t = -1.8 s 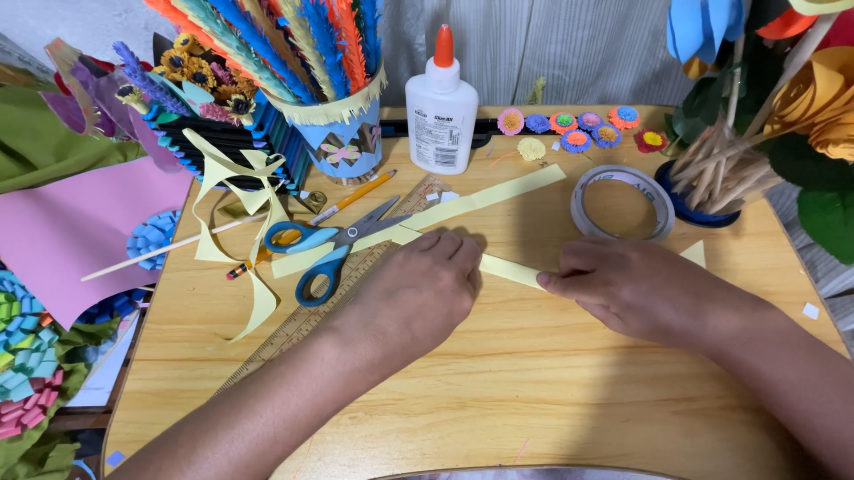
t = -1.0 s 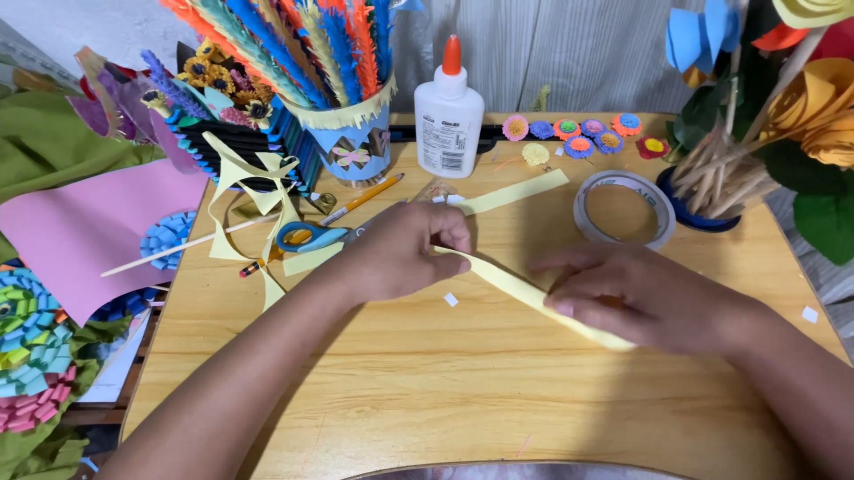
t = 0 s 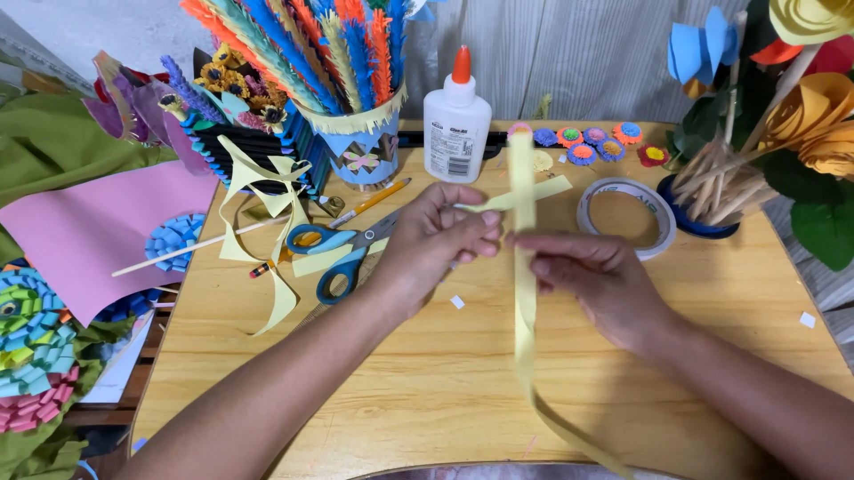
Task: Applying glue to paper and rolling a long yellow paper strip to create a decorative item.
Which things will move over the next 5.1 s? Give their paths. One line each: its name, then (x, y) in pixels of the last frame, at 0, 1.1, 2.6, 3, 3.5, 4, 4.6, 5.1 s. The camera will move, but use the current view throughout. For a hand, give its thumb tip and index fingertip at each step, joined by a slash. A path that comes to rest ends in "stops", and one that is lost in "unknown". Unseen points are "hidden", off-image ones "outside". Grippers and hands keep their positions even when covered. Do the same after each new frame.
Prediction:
long folded yellow paper strip: (526, 320) (592, 239) (520, 271) (519, 268) (527, 277) (522, 272) (533, 265) (531, 345)
left hand: (494, 220)/(485, 204) (480, 252)/(493, 233) (494, 287)/(494, 264) (505, 273)/(493, 273) (523, 277)/(503, 283) (490, 275)/(484, 276) (481, 262)/(479, 256) (468, 249)/(495, 249)
right hand: (533, 269)/(520, 238) (562, 241)/(556, 221) (534, 283)/(528, 258) (534, 279)/(525, 269) (531, 288)/(523, 280) (542, 285)/(530, 274) (568, 275)/(548, 249) (548, 324)/(521, 326)

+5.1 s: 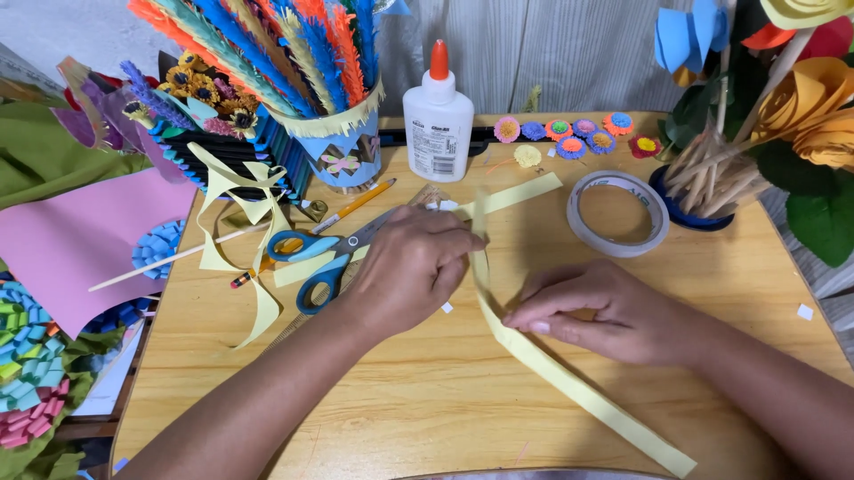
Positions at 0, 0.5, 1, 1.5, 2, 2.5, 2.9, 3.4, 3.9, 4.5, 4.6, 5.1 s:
long folded yellow paper strip: (520, 347) (471, 334) (484, 268) (530, 269) (540, 267) (530, 263) (527, 262) (527, 262) (509, 258) (508, 271) stops
left hand: (455, 250)/(483, 248) (483, 288)/(508, 267) (448, 261)/(469, 263) (471, 243)/(485, 245) (449, 235)/(463, 236) (450, 236)/(456, 242) (457, 238)/(452, 246) (456, 239)/(449, 247) (419, 217)/(408, 226) (487, 255)/(486, 261) (489, 257)/(486, 264) (474, 260)/(482, 260)
right hand: (536, 326)/(509, 328) (528, 274)/(522, 222) (584, 260)/(575, 238) (578, 268)/(578, 268) (569, 267)/(539, 259) (576, 270)/(535, 270) (579, 272)/(532, 273) (582, 272)/(533, 274) (569, 275)/(520, 268) (552, 279)/(522, 273) (554, 281)/(526, 274) (555, 286)/(521, 278)

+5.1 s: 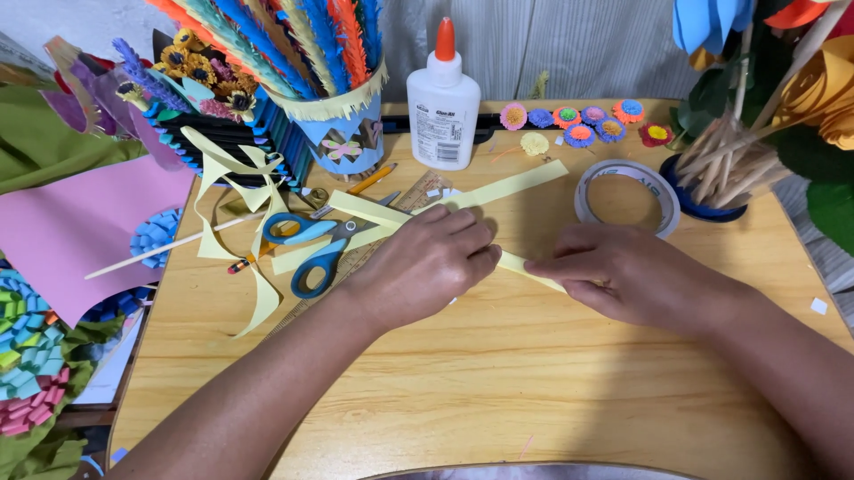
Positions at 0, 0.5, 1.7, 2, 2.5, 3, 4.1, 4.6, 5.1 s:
left hand: (477, 252)/(485, 251) (480, 250)/(485, 253) (471, 244)/(466, 252) (494, 262)/(496, 264) (490, 263)/(491, 263) (489, 265)/(491, 256) (493, 270)/(496, 269) (480, 278)/(487, 271) (480, 279)/(491, 269)
right hand: (560, 279)/(525, 270) (562, 282)/(529, 274) (556, 276)/(530, 269) (551, 267)/(538, 277) (563, 270)/(558, 284) (562, 280)/(552, 281) (542, 263)/(538, 279) (582, 270)/(539, 263) (587, 286)/(547, 275)

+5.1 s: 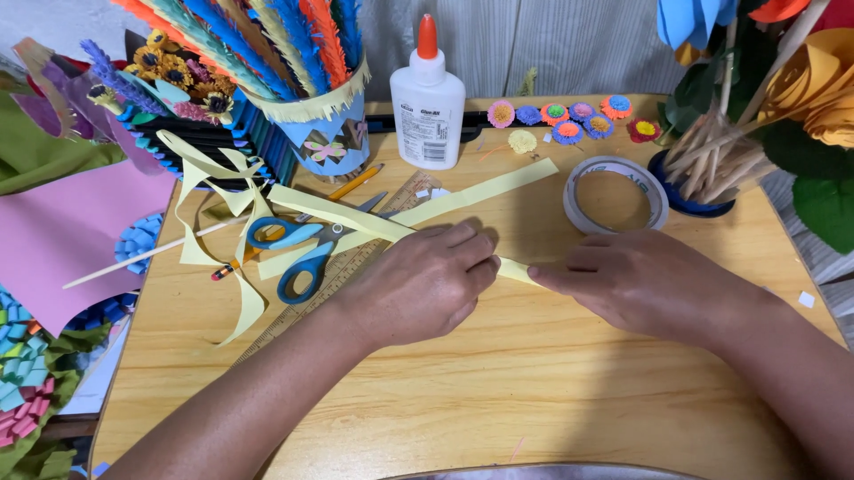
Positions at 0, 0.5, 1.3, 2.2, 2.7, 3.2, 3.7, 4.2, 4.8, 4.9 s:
long folded yellow paper strip: (504, 267) (505, 268) (425, 233) (439, 234) stops
left hand: (471, 277)/(482, 268) (472, 275)/(479, 267) (491, 269)/(494, 267) (488, 291)/(508, 271) stops
right hand: (579, 283)/(538, 272) (576, 290)/(540, 276) (565, 285)/(529, 274) (581, 282)/(583, 295) (593, 291)/(579, 294) (588, 284)/(579, 296) (599, 287)/(609, 300) (600, 288)/(611, 294) (605, 290)/(612, 302) (604, 291)/(613, 302)

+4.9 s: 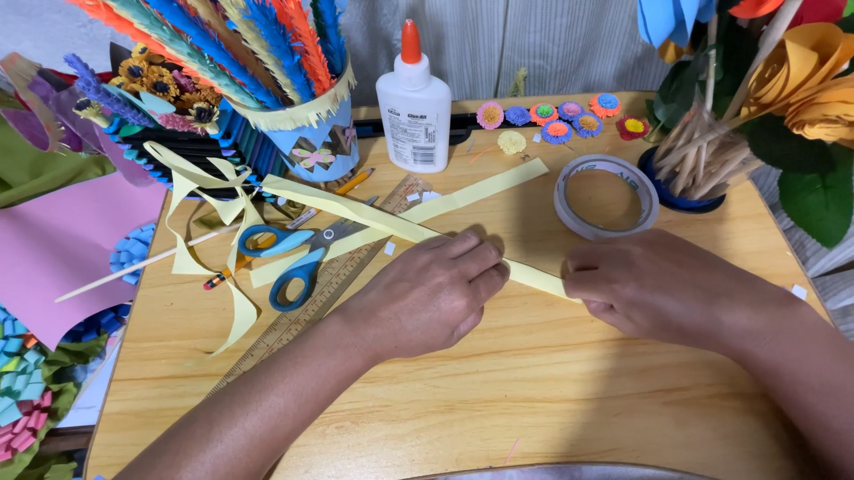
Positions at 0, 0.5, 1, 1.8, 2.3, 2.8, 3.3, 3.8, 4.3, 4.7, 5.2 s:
long folded yellow paper strip: (431, 236) (430, 234) (425, 237) (476, 259) (584, 329) (611, 330) (580, 325) (591, 338) (563, 346) (554, 343) (594, 333)
white glue bottle with orange cap: (414, 115) (414, 115) (414, 115) (414, 115) (414, 115) (414, 115) (466, 61) (441, 110) (434, 155) (422, 154) (426, 164)
left hand: (476, 292)/(499, 269) (474, 292)/(496, 269) (479, 285)/(492, 269) (393, 219)/(395, 216) (488, 252)/(485, 263) (426, 173)/(485, 111) (481, 69)/(490, 67) (475, 115)/(445, 78) (461, 154)/(446, 136) (443, 145)/(433, 135) (448, 158)/(438, 145)
right hand: (597, 290)/(606, 301) (603, 287)/(622, 301) (555, 283)/(574, 287) (546, 362)/(502, 265) (525, 283)/(533, 270) (536, 265)/(510, 255) (530, 264)/(513, 244) (523, 264)/(520, 239) (516, 271)/(506, 240) (517, 279)/(507, 229) (531, 260)/(516, 220)

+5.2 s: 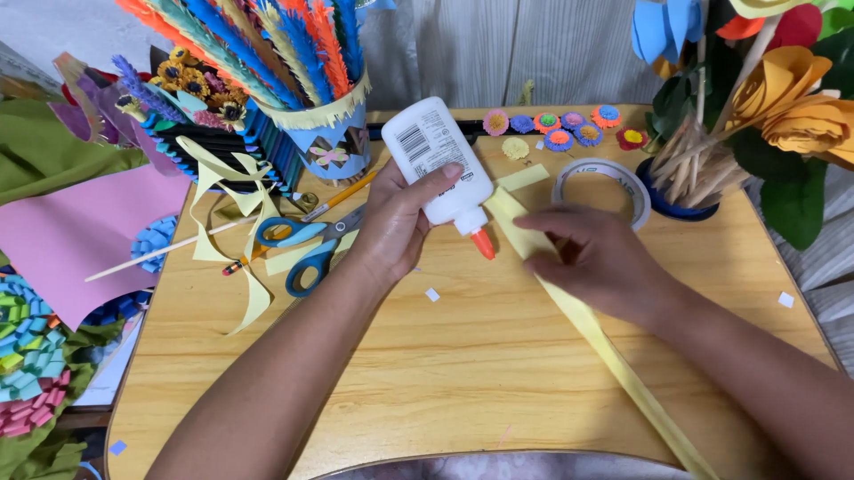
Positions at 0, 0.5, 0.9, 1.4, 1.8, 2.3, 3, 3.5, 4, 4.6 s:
long folded yellow paper strip: (594, 333) (556, 347) (552, 351) (554, 352) (557, 352) (559, 351) (563, 349) (561, 346) (562, 346) (546, 346)
white glue bottle with orange cap: (438, 164) (454, 169) (470, 180) (480, 184) (481, 184) (475, 176) (466, 164) (452, 152) (437, 138) (474, 161)
left hand: (459, 160)/(449, 149) (483, 180)/(463, 153) (495, 201)/(478, 165) (501, 209)/(484, 169) (499, 209)/(483, 168) (495, 206)/(479, 160) (491, 192)/(471, 143) (488, 176)/(464, 127) (467, 160)/(439, 120) (502, 188)/(474, 145)
right hand: (535, 262)/(522, 223) (526, 281)/(512, 230) (526, 306)/(509, 237) (527, 310)/(505, 241) (528, 312)/(505, 242) (532, 322)/(508, 249) (536, 328)/(515, 253) (538, 329)/(515, 256) (539, 331)/(515, 256) (516, 304)/(511, 235)

